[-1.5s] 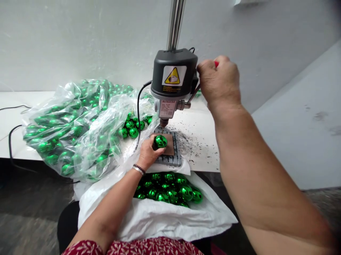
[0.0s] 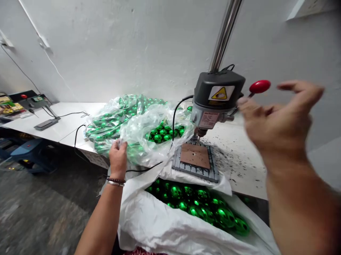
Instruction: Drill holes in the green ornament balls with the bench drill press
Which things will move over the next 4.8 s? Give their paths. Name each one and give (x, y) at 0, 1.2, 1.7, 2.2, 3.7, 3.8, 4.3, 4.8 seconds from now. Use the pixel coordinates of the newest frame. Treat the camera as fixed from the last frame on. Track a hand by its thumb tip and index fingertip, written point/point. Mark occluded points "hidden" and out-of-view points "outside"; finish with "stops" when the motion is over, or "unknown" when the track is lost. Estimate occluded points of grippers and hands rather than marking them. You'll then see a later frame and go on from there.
clear plastic bag of green balls: (136, 127) (148, 122) (139, 127) (144, 119) (140, 125) stops
green ornament ball: hidden hidden hidden hidden (167, 143) (167, 145) (184, 158) (189, 149)
left hand: (128, 142)/(127, 139) (122, 79)/(123, 81) (105, 115)/(103, 117) (129, 104)/(132, 106) (165, 144)/(165, 136) (167, 149)/(166, 139) (189, 164)/(186, 150) (197, 153)/(193, 147)
right hand: (225, 104)/(256, 89) (157, 154)/(153, 154) (147, 144)/(145, 141) (155, 141)/(153, 138) (157, 165)/(156, 157) (162, 166)/(160, 161) (189, 166)/(188, 151) (205, 160)/(201, 148)

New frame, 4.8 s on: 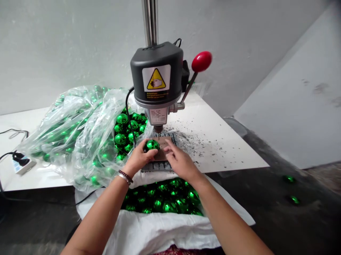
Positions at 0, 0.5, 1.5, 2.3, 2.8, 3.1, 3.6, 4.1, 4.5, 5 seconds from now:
drill press lever with red knob: (199, 66) (199, 66) (199, 66) (201, 103) (202, 118) (201, 127) (204, 109) (199, 93) stops
green ornament ball: (152, 147) (154, 144) (160, 146) (160, 146) (160, 145) (160, 145) (160, 144) hidden hidden hidden
green ornament ball: hidden hidden hidden hidden hidden hidden hidden hidden (134, 139) (128, 144)
left hand: (159, 151)/(156, 143) (160, 145)/(156, 142) (164, 150)/(161, 140) (164, 151)/(162, 142) (165, 151)/(162, 143) (165, 151)/(163, 143) (165, 151)/(162, 143) (131, 149)/(134, 144) (133, 145)/(136, 133) (127, 148)/(129, 144)
right hand: (168, 154)/(163, 141) (176, 151)/(172, 148) (238, 37)/(218, 53) (198, 92)/(202, 100) (196, 112)/(198, 119) (194, 122)/(196, 126) (198, 102)/(199, 109) (201, 70)/(200, 81) stops

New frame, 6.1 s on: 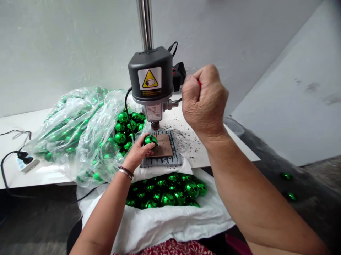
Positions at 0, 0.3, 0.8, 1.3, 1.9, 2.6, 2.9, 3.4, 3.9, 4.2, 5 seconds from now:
drill press lever with red knob: (193, 88) (194, 88) (194, 87) (195, 102) (193, 115) (198, 82) stops
green ornament ball: (151, 142) (152, 141) (157, 141) (157, 142) (157, 142) (150, 174) hidden hidden hidden hidden hidden
green ornament ball: hidden hidden hidden hidden hidden (118, 139) (121, 139) (142, 143) (152, 143) (152, 142) (153, 139)
left hand: (155, 143)/(149, 134) (155, 141)/(152, 134) (161, 145)/(156, 134) (163, 147)/(160, 140) (162, 147)/(160, 141) (148, 158)/(147, 150) (126, 141)/(118, 133) (147, 146)/(142, 135) (154, 147)/(151, 136) (155, 148)/(152, 136) (157, 140)/(153, 134)
right hand: (187, 75)/(188, 85) (185, 74)/(189, 86) (183, 76)/(189, 85) (186, 93)/(189, 99) (185, 112)/(188, 116) (190, 67)/(190, 79) (189, 66)/(190, 80) (185, 71)/(189, 81) (186, 68)/(189, 81) (186, 67)/(189, 80) (182, 71)/(196, 79)

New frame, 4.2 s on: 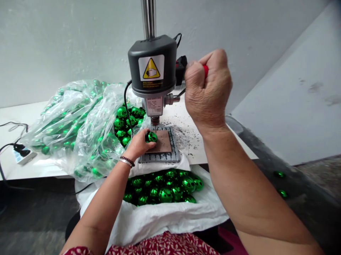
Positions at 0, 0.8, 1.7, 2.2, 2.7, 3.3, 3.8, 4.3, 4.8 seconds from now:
drill press lever with red knob: (201, 74) (201, 74) (200, 100) (195, 115) (197, 107) (201, 72) (201, 74) (202, 77) (201, 77)
green ornament ball: hidden hidden hidden hidden hidden (124, 139) (125, 134) (146, 139) (149, 135)
left hand: (154, 144)/(151, 131) (157, 136)/(152, 130) (162, 144)/(158, 132) (161, 144)/(159, 136) (162, 143)/(159, 137) (125, 140)/(126, 137) (128, 137)/(126, 130) (148, 139)/(146, 130) (153, 136)/(149, 129)
right hand: (191, 56)/(193, 72) (186, 62)/(201, 70) (190, 92)/(194, 98) (188, 108)/(189, 112) (189, 99)/(190, 103) (188, 63)/(192, 73) (189, 63)/(194, 73) (191, 61)/(191, 77) (191, 59)/(193, 75)

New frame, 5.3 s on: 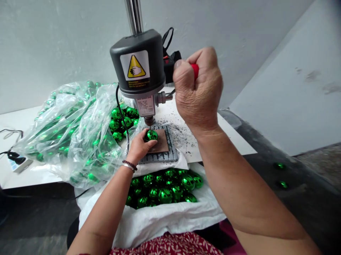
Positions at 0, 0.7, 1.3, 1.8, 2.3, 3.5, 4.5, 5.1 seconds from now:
drill press lever with red knob: (191, 73) (190, 100) (187, 117) (189, 107) (192, 75) (192, 77) (191, 79) (192, 80)
green ornament ball: (151, 136) (153, 138) (154, 138) (153, 138) (142, 154) hidden hidden hidden
left hand: (155, 141)/(151, 130) (157, 144)/(153, 132) (157, 144)/(153, 133) (157, 144)/(153, 135) (145, 164)/(143, 147) unknown
right hand: (176, 57)/(182, 72) (180, 92)/(183, 98) (177, 112)/(181, 116) (178, 99)/(182, 103) (181, 64)/(183, 75) (178, 67)/(183, 77) (179, 62)/(181, 78) (179, 67)/(183, 80)

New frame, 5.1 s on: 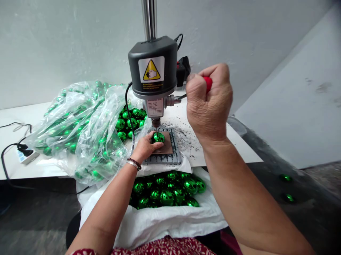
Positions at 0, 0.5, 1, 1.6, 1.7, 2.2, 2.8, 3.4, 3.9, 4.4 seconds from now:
drill press lever with red knob: (204, 85) (202, 92) (203, 92) (204, 92) (203, 92) (203, 93) (203, 92) (203, 92) (203, 92) (203, 100)
left hand: (163, 144)/(159, 134) (160, 142)/(157, 138) (157, 139)/(156, 132) (161, 144)/(156, 131) (162, 144)/(156, 131) (164, 144)/(158, 137) (156, 147)/(154, 129) (160, 145)/(158, 132) (165, 143)/(159, 138) (164, 144)/(159, 138)
right hand: (192, 71)/(195, 84) (195, 82)/(195, 90) (193, 77)/(194, 89) (194, 76)/(196, 90) (195, 77)/(195, 90) (191, 79)/(195, 91) (189, 79)/(194, 91) (190, 79)/(195, 91) (191, 80)/(194, 91) (189, 92)/(195, 97)

